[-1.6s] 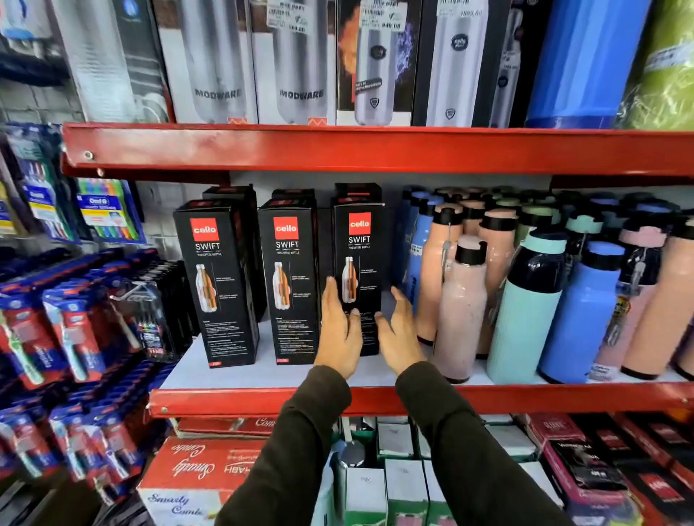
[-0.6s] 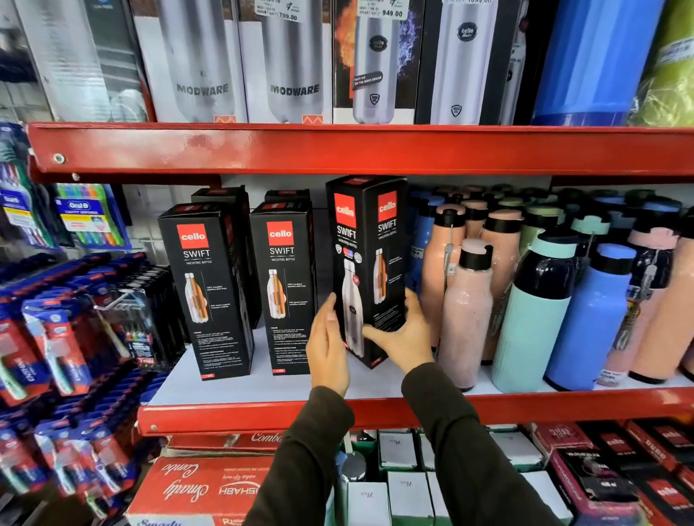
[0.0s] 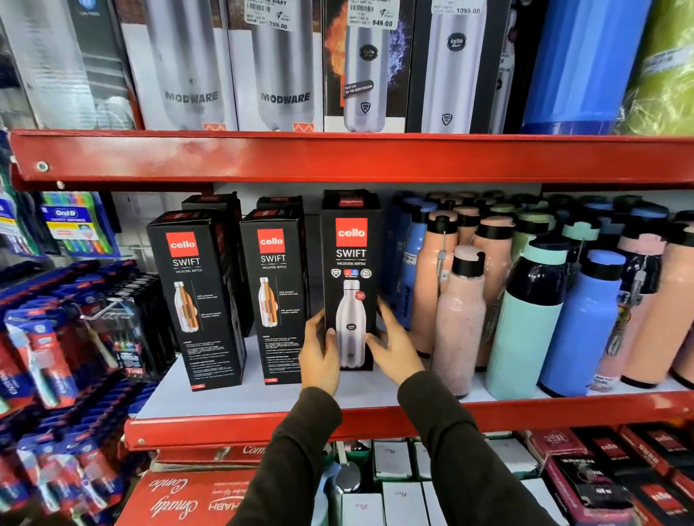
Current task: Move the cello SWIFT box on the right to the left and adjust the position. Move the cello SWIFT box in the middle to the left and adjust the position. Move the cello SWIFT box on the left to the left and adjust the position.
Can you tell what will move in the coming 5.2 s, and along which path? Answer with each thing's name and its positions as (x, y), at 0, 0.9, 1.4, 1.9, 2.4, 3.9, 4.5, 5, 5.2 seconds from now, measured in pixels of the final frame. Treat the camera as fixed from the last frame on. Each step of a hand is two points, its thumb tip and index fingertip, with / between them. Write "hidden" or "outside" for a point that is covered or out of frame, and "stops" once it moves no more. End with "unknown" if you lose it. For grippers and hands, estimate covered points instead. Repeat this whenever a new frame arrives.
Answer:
black cello SWIFT bottle box: (200, 303) (200, 303) (200, 303) (200, 303) (200, 303) (200, 303) (203, 301) (185, 300) (185, 300)
left hand: (330, 330)/(325, 312) (328, 343)/(321, 319) (268, 335)/(251, 318) (237, 333)/(253, 318) (232, 336)/(235, 313) (208, 344)/(205, 318) (149, 333)/(179, 321) (135, 334)/(146, 318) (152, 331)/(159, 314)
right hand: (365, 337)/(371, 294) (374, 343)/(378, 335) (309, 346)/(315, 319) (276, 362)/(294, 320) (263, 359)/(299, 317) (266, 341)/(262, 327) (201, 369)/(216, 325) (170, 356)/(206, 317) (175, 357)/(221, 304)

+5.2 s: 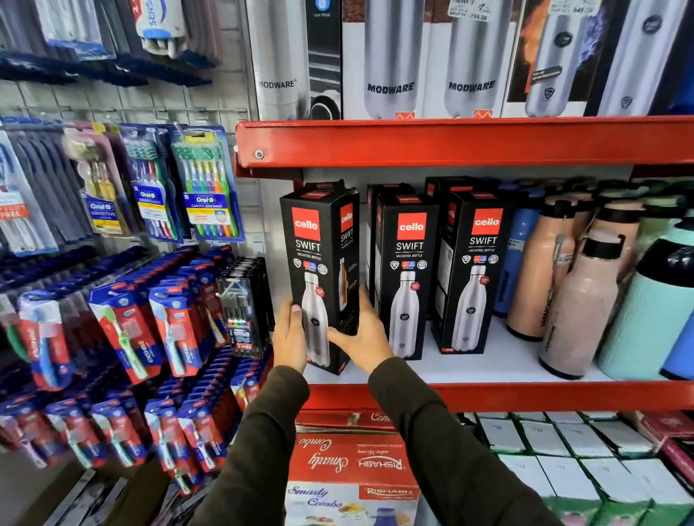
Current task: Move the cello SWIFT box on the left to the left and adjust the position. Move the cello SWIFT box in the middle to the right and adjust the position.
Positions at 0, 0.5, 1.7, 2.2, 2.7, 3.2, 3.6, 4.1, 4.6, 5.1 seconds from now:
black cello SWIFT bottle box: (406, 280) (406, 280) (406, 280) (406, 280) (403, 280) (408, 294) (413, 297) stops
black cello SWIFT bottle box: (321, 280) (326, 285) (326, 296) (326, 296) (326, 296) (326, 296) (326, 296) (326, 296) (332, 296) (326, 298)
left hand: (297, 307)/(295, 292) (306, 315)/(307, 300) (299, 344)/(298, 326) (391, 318)/(386, 287) (384, 312)/(374, 302) (385, 329)/(381, 316) (388, 335)/(380, 322) (352, 356)/(355, 333) (298, 342)/(302, 328) (298, 338)/(303, 325)
right hand: (323, 330)/(353, 283) (346, 328)/(352, 289) (370, 333)/(367, 317) (427, 312)/(434, 294) (424, 312)/(426, 300) (431, 329)/(430, 315) (436, 336)/(433, 322) (449, 340)/(437, 326) (354, 362)/(362, 336) (346, 371)/(357, 342)

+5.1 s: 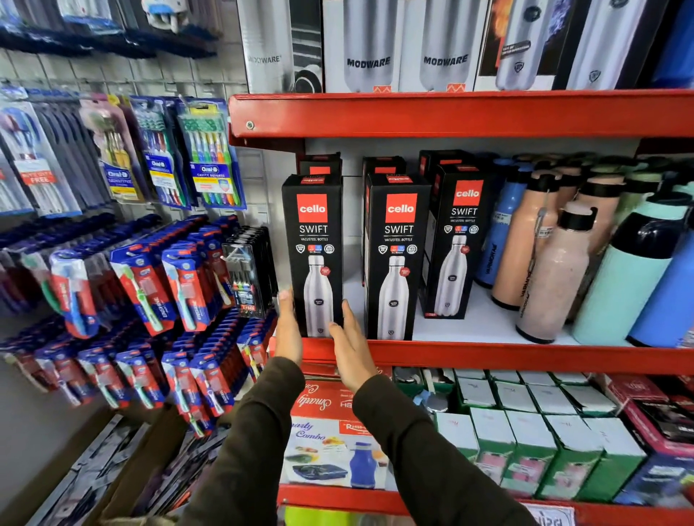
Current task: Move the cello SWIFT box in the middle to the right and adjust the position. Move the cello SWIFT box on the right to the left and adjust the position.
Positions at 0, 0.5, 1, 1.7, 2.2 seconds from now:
black cello SWIFT bottle box: (457, 244) (457, 244) (459, 243) (465, 255) (472, 261)
left hand: (287, 293)/(294, 283) (367, 322)/(367, 302) (449, 274)/(430, 263) (443, 287)/(431, 277) (450, 297)/(438, 283)
right hand: (329, 323)/(342, 300) (449, 307)/(444, 293) (483, 275)/(484, 263) (489, 293)/(483, 279) (497, 304)/(490, 287)

